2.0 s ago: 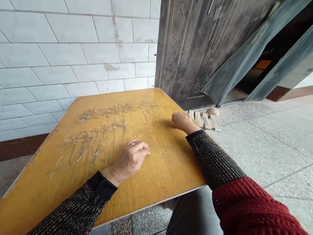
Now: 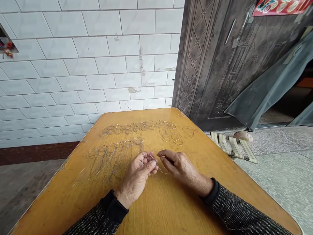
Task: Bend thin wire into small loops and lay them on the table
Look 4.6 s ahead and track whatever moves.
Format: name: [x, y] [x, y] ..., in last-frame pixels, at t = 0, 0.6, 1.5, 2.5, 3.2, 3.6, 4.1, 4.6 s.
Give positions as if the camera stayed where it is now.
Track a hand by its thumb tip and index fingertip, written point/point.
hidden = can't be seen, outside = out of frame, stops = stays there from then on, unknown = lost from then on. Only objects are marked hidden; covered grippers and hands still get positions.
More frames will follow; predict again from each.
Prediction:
left hand: [156, 162]/[153, 157] [154, 160]/[153, 164] [139, 151]/[137, 153] [148, 156]/[150, 158] [150, 156]/[151, 160] [150, 157]/[150, 160] [151, 158]/[151, 162] [148, 156]/[149, 160]
right hand: [163, 159]/[158, 158] [164, 158]/[159, 158] [161, 162]/[166, 161] [158, 168]/[158, 170] [157, 170]/[156, 171] [159, 167]/[156, 168] [159, 168]/[155, 167] [160, 166]/[155, 165]

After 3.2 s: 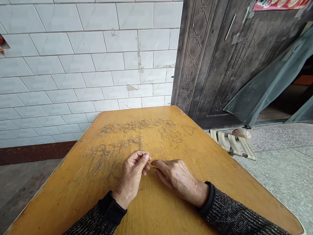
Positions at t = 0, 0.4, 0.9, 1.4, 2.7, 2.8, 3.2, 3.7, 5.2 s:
thin metal wire: [151, 163] [151, 161] [151, 161] [151, 160] [149, 156] [149, 157] [148, 155] [157, 167] [158, 166]
left hand: [149, 155]/[150, 159] [149, 156]/[149, 159] [150, 157]/[150, 161] [147, 155]/[148, 160] [138, 150]/[139, 154] [138, 150]/[138, 153] [135, 147]/[134, 150] [144, 152]/[145, 157] [146, 157]/[151, 151]
right hand: [157, 169]/[155, 170] [158, 166]/[155, 167] [158, 167]/[154, 166] [159, 166]/[155, 164] [165, 163]/[158, 164] [165, 162]/[159, 164] [166, 160]/[165, 165] [165, 163]/[163, 166] [156, 165]/[157, 165]

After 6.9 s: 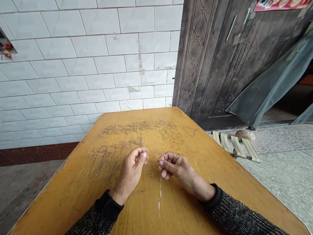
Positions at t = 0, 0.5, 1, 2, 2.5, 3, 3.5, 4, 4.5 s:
thin metal wire: [160, 170] [159, 166] [165, 161] [138, 152] [140, 149] stops
left hand: [146, 152]/[148, 154] [152, 159]/[156, 168] [162, 182]/[159, 193] [176, 209]/[165, 215] [172, 202]/[164, 209] [168, 192]/[162, 201] [168, 191]/[163, 200] [168, 191]/[163, 200] [164, 182]/[159, 195]
right hand: [158, 161]/[161, 166] [162, 153]/[165, 159] [167, 148]/[169, 154] [141, 142]/[144, 145] [146, 142]/[146, 141] [200, 131]/[197, 132] [183, 140]/[183, 141] [182, 140]/[181, 141] [183, 135]/[183, 139]

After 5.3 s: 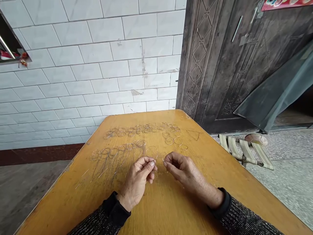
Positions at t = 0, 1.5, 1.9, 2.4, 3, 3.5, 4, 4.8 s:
thin metal wire: [159, 163] [156, 173] [155, 169] [159, 169] [158, 170] [159, 168] [158, 169] [154, 171]
left hand: [155, 162]/[155, 165] [151, 159]/[149, 160] [149, 158]/[147, 159] [158, 167]/[156, 158] [154, 165]/[158, 165] [154, 165]/[157, 167] [153, 167]/[156, 172] [150, 165]/[154, 170]
right hand: [165, 164]/[167, 168] [161, 174]/[165, 171] [161, 176]/[166, 176] [163, 173]/[160, 177] [162, 172]/[165, 177] [165, 166]/[167, 173] [164, 173]/[161, 174] [165, 171]/[161, 173]

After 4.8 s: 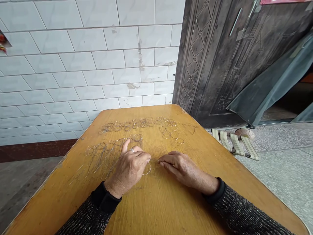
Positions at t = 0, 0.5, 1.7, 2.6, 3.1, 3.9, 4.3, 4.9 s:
thin metal wire: [151, 164] [149, 161] [149, 157] [155, 152] [155, 160] [156, 165] [159, 167] [156, 168]
left hand: [147, 159]/[151, 163] [143, 157]/[147, 160] [138, 155]/[146, 158] [138, 145]/[140, 137] [145, 151]/[148, 149] [155, 157]/[155, 157] [157, 160]/[158, 163] [161, 162]/[162, 166]
right hand: [162, 164]/[158, 166] [164, 163]/[158, 163] [173, 161]/[167, 163] [161, 156]/[163, 163] [156, 163]/[157, 170] [152, 163]/[154, 168] [159, 152]/[158, 155] [158, 154]/[161, 158]

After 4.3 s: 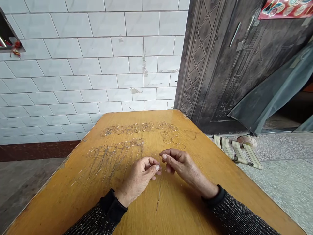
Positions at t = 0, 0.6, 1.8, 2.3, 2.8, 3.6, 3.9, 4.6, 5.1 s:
thin metal wire: [160, 172] [158, 172] [170, 163] [174, 161] [175, 160] [142, 146] [137, 151] [139, 149] [139, 149]
left hand: [159, 165]/[159, 167] [163, 166]/[164, 170] [171, 182]/[170, 186] [174, 193]/[172, 192] [172, 189]/[170, 192] [135, 159]/[136, 163] [131, 161]/[133, 161] [157, 172]/[149, 182] [160, 178]/[154, 187]
right hand: [161, 156]/[160, 159] [160, 158]/[163, 163] [170, 150]/[173, 154] [174, 148]/[178, 152] [174, 148]/[178, 152] [173, 145]/[173, 154] [172, 146]/[174, 153] [197, 129]/[194, 133] [180, 147]/[180, 151]

